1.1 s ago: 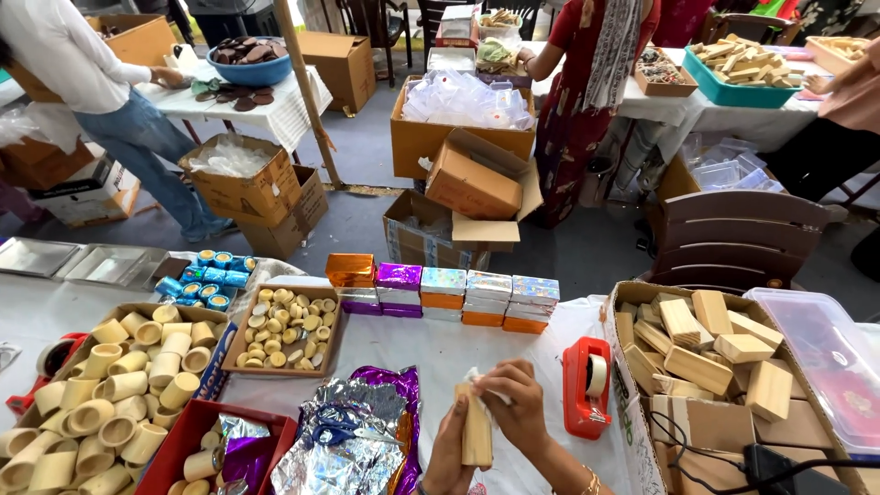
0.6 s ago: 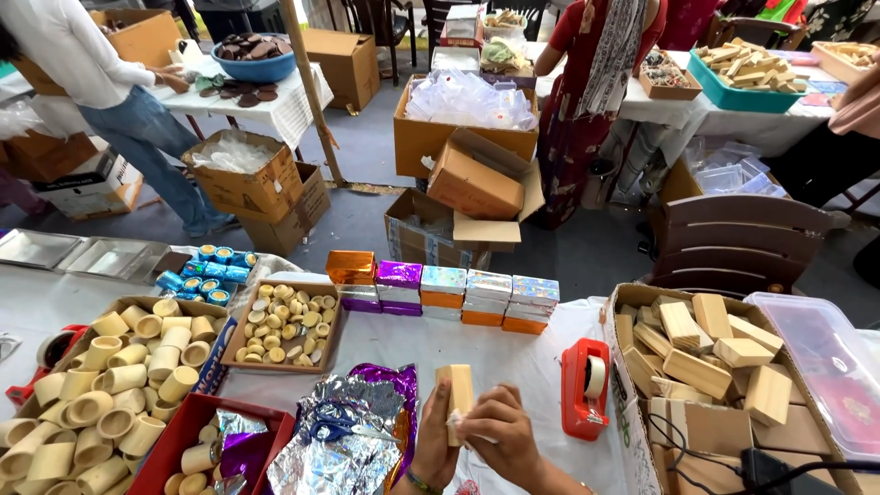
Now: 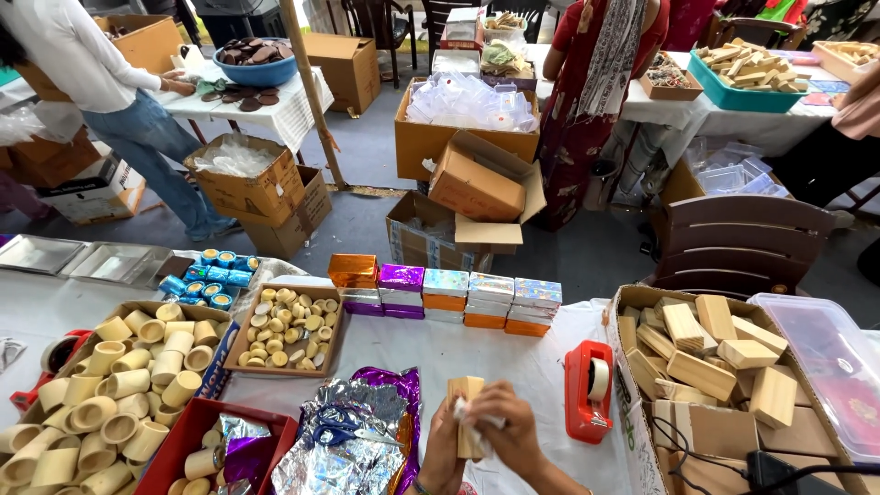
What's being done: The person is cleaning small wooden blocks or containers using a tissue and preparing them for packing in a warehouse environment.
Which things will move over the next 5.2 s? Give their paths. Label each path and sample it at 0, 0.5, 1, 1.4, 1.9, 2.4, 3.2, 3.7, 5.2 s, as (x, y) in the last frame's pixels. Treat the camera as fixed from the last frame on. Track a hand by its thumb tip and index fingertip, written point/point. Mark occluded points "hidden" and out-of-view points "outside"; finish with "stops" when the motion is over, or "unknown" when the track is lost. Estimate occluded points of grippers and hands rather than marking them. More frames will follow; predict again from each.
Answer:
small wooden box with lid: (467, 415) (462, 411) (466, 405) (473, 413) (462, 407) (473, 404) (489, 412) (474, 420) (473, 429)
white tissue: (465, 411) (472, 414) (461, 421) (471, 403) (484, 408) (464, 442) (500, 453) (494, 447) (495, 401)
left hand: (453, 394)/(473, 394) (448, 390)/(471, 392) (448, 387)/(470, 389) (452, 387)/(474, 390) (442, 385)/(466, 387) (458, 391)/(480, 392) (471, 393)/(485, 384) (468, 406)/(484, 402) (477, 422)/(481, 411)
right hand: (463, 431)/(465, 424) (476, 417)/(479, 410) (463, 429)/(465, 419) (473, 416)/(474, 407) (480, 415)/(481, 406) (469, 436)/(471, 431) (506, 422)/(508, 419) (491, 433)/(498, 415) (498, 416)/(487, 399)

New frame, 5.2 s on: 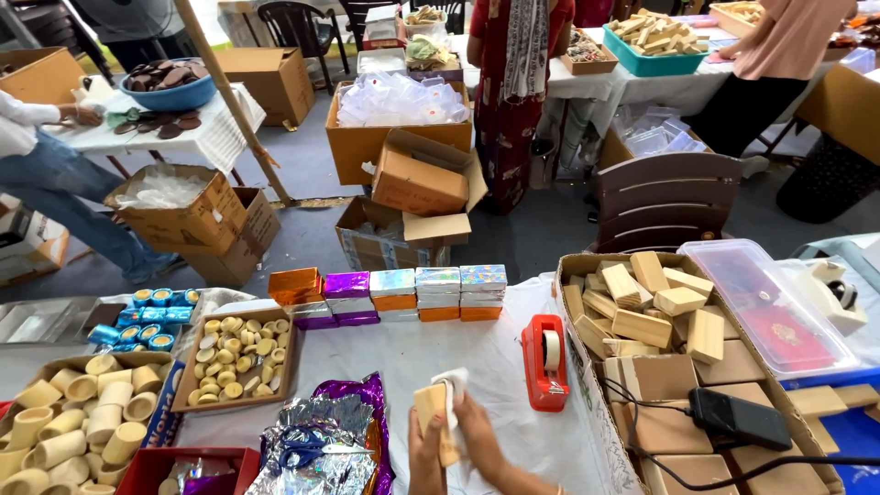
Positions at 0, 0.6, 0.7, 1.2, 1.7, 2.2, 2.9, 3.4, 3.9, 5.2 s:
small wooden box with lid: (435, 421) (408, 420) (437, 436) (426, 412) (414, 407) (439, 417) (404, 422) (434, 401) (428, 423) (419, 435)
white tissue: (452, 389) (437, 412) (443, 383) (447, 387) (439, 398) (461, 380) (463, 394) (436, 427) (432, 406) (412, 378)
left hand: (437, 413)/(441, 402) (404, 409)/(394, 389) (424, 417)/(411, 393) (406, 400)/(409, 381) (418, 397)/(416, 377) (417, 445)/(414, 379) (381, 399)/(412, 378) (405, 411)/(443, 391) (392, 409)/(435, 378) (386, 403)/(428, 391)
right hand: (456, 402)/(445, 389) (437, 420)/(425, 400) (440, 404)/(431, 386) (451, 402)/(434, 396) (432, 408)/(423, 385) (464, 388)/(450, 380) (461, 405)/(450, 411) (436, 428)/(427, 390) (424, 416)/(414, 382) (399, 400)/(396, 364)

